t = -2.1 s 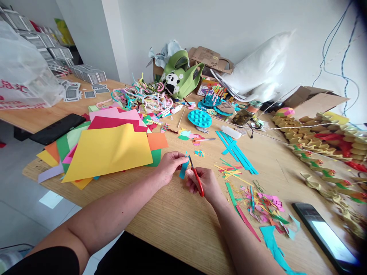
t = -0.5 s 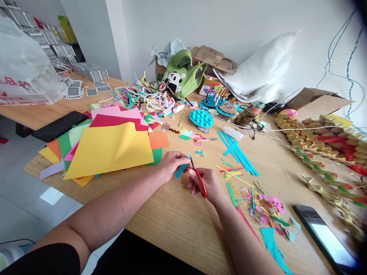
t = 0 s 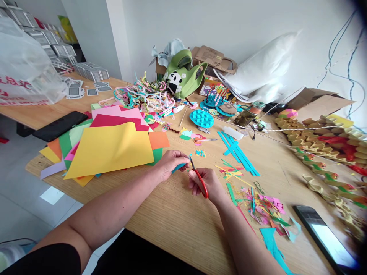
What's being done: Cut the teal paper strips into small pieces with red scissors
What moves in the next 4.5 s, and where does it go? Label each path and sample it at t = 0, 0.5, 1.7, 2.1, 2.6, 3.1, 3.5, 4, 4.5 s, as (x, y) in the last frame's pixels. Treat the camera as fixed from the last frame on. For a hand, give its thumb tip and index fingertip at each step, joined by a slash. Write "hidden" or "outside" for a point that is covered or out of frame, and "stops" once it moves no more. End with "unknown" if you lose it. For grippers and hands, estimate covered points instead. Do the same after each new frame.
short teal paper strip: (179, 167) (186, 161) (191, 154) (184, 152) (181, 153) (181, 154) (181, 153) (182, 151) (184, 149)
left hand: (191, 161)/(189, 161) (190, 161)/(188, 162) (184, 144)/(194, 158) (194, 158)/(193, 161) stops
right hand: (187, 172)/(191, 184) (188, 173)/(193, 184) (194, 166)/(193, 180) (192, 166)/(191, 181) (189, 168)/(189, 183) stops

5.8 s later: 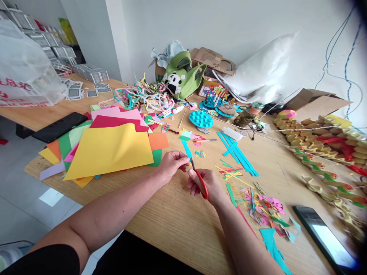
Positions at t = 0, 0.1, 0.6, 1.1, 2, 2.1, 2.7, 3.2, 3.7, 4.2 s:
short teal paper strip: (186, 148) (187, 148) (187, 148) (188, 149) (192, 149) (192, 149) (195, 151) (194, 152) (197, 152) (200, 154)

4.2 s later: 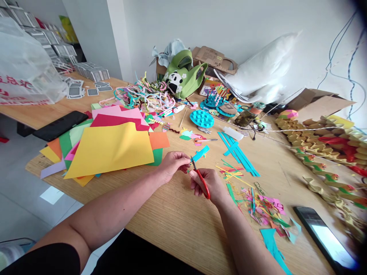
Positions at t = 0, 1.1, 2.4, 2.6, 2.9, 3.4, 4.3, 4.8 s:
short teal paper strip: (201, 154) (204, 159) (205, 163) (204, 168) (204, 168) (205, 169) (205, 170) (202, 171)

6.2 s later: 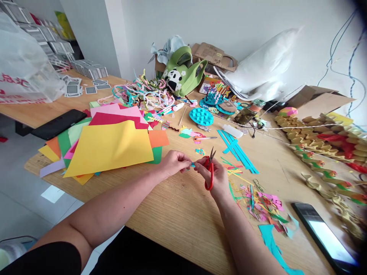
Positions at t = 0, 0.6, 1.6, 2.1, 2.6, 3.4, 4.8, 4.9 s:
red scissors: (211, 170) (211, 169) (209, 170) (202, 174) (195, 176) stops
small teal paper piece: (193, 165) (194, 165) (193, 164) (189, 153) (190, 156) stops
left hand: (193, 164)/(193, 166) (195, 168)/(193, 167) (193, 168)/(192, 167) (190, 155)/(188, 154) (190, 159)/(189, 159) stops
right hand: (195, 164)/(198, 165) (195, 164)/(199, 165) (192, 164)/(198, 166) (192, 164)/(191, 173) (185, 168)/(186, 178) (184, 168)/(186, 178) (185, 169)/(189, 179) (185, 169)/(190, 180)

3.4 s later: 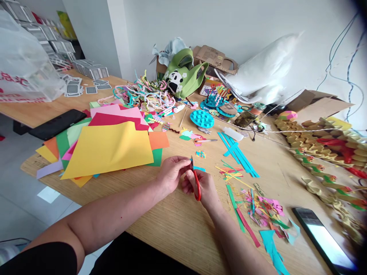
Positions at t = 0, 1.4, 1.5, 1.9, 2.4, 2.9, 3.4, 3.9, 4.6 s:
red scissors: (196, 180) (197, 180) (197, 180) (199, 180) (200, 181) (200, 180) (217, 173) (202, 173) (203, 172)
left hand: (191, 162)/(189, 162) (192, 161)/(190, 162) (192, 161)/(190, 162) (193, 162)/(190, 162) (193, 163)/(190, 163) (193, 163)/(190, 163) (189, 159)/(189, 159) (177, 164)/(176, 166) (182, 174)/(187, 182)
right hand: (185, 171)/(186, 182) (186, 172)/(190, 183) (186, 173)/(190, 183) (188, 172)/(190, 184) (188, 173)/(190, 186) (186, 175)/(192, 185) (211, 160)/(205, 171) (201, 169)/(200, 166) (203, 168)/(201, 166)

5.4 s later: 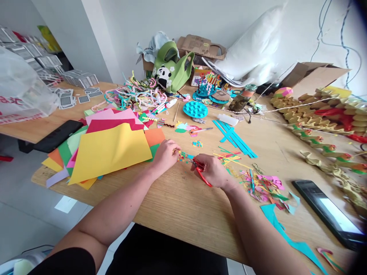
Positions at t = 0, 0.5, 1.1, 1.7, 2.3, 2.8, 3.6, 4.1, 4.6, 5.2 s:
red scissors: (200, 170) (214, 189) (199, 160) (210, 157) (206, 165) (203, 162) (192, 176) (182, 190) (172, 199) (178, 190)
short teal paper strip: (191, 157) (191, 157) (191, 157) (194, 164) (194, 164) (184, 144) (176, 135) stops
left hand: (175, 151)/(181, 151) (173, 149)/(180, 148) (173, 149)/(180, 148) (176, 150)/(183, 148) (181, 151)/(185, 150) (179, 145)/(178, 147) (172, 137)/(170, 139) stops
right hand: (198, 169)/(194, 172) (215, 188)/(211, 192) (198, 157)/(195, 155) (202, 156)/(203, 155) (201, 163)/(201, 164) (201, 161)/(197, 158) (196, 175)/(185, 171) (186, 190)/(179, 191) (176, 198)/(174, 202) (184, 189)/(179, 191)

